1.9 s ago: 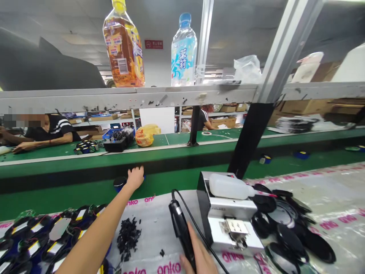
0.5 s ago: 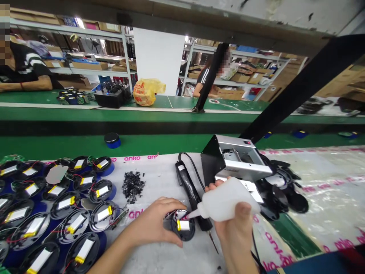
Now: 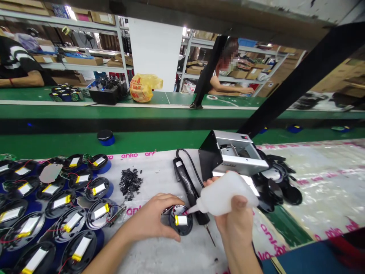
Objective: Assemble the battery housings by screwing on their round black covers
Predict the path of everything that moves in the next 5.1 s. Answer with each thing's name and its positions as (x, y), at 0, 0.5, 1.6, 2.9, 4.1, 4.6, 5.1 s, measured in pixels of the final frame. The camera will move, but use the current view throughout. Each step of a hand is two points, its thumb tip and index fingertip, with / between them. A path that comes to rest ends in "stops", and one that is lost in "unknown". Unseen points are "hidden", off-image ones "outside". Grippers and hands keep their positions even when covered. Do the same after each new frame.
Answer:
white plastic glue bottle: (226, 194) (286, 136) (242, 144) stops
left hand: (184, 243)/(187, 205) (162, 205)/(171, 198) (175, 221)/(174, 192) unknown
right hand: (239, 194)/(227, 173) (274, 157)/(310, 102) (200, 196)/(193, 176) (182, 225)/(172, 216) (181, 243)/(174, 220) (182, 220)/(179, 197) (190, 220)/(187, 200)

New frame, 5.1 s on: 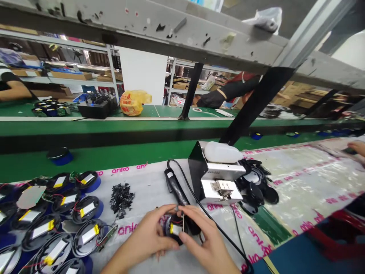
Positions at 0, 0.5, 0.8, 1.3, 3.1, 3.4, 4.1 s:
left hand: (181, 253)/(180, 210) (179, 220)/(179, 213) (184, 217)/(180, 214) (181, 226)/(183, 214) unknown
right hand: (183, 231)/(179, 211) (187, 244)/(181, 222) (186, 245)/(181, 224) (181, 236)/(174, 222) (257, 212)/(253, 208) (260, 219)/(256, 222) (191, 244)/(185, 211)

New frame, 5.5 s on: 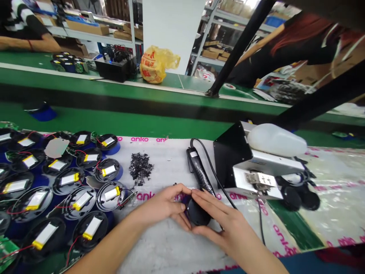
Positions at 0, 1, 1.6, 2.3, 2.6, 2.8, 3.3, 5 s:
black electric screwdriver: (201, 177) (201, 177) hidden outside outside outside outside (329, 207)
round blue battery housing: (194, 212) (196, 209) (211, 200) (216, 201) stops
round black cover: (198, 212) (199, 210) (213, 200) (218, 202) (220, 202) stops
left hand: (192, 212)/(193, 197) (204, 206)/(198, 201) (224, 199)/(211, 192) (230, 199)/(221, 195) (232, 200)/(227, 198) (229, 200)/(228, 199) (223, 199)/(226, 191) (231, 227)/(233, 195)
right hand: (196, 223)/(190, 194) (214, 210)/(202, 191) unknown

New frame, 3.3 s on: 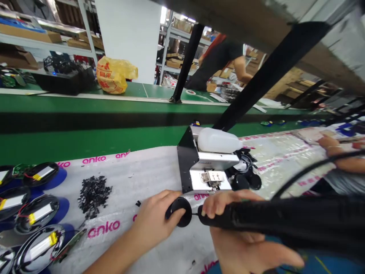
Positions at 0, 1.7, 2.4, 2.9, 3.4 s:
black electric screwdriver: (291, 218) (234, 196) (292, 171) (253, 217) hidden
left hand: (182, 208)/(186, 198) (188, 237)/(190, 201) (184, 234)/(187, 202) (184, 231)/(187, 205) (185, 234)/(187, 203)
right hand: outside/(246, 199) (234, 224)/(200, 182) (309, 194)/(243, 170) (251, 256)/(199, 205) unknown

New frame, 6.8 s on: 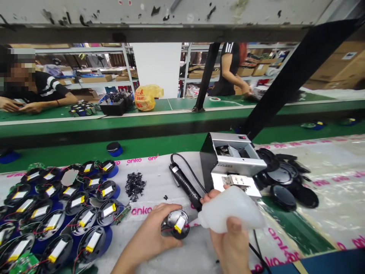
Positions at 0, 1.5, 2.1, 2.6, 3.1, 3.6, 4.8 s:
white plastic glue bottle: (231, 211) (242, 145) stops
round blue battery housing: (178, 224) (176, 217) (179, 223) (175, 224) (173, 225) (177, 227) (184, 232)
right hand: (234, 215)/(225, 189) (176, 234)/(167, 219) (188, 233)/(175, 225) (181, 236)/(175, 230) (177, 239)/(173, 231) (189, 232)/(175, 213) (197, 249)/(189, 225)

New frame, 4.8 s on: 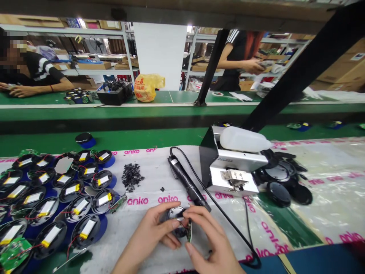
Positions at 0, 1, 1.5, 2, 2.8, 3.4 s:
left hand: (184, 220)/(179, 204) (181, 227)/(180, 203) (180, 253)/(180, 209) (174, 219)/(181, 204) (178, 216)/(182, 204) (179, 216)/(182, 203)
right hand: (192, 239)/(185, 216) (185, 229)/(173, 217) (182, 233)/(165, 226) (182, 232)/(166, 225) (180, 228)/(169, 220) (179, 225)/(170, 220)

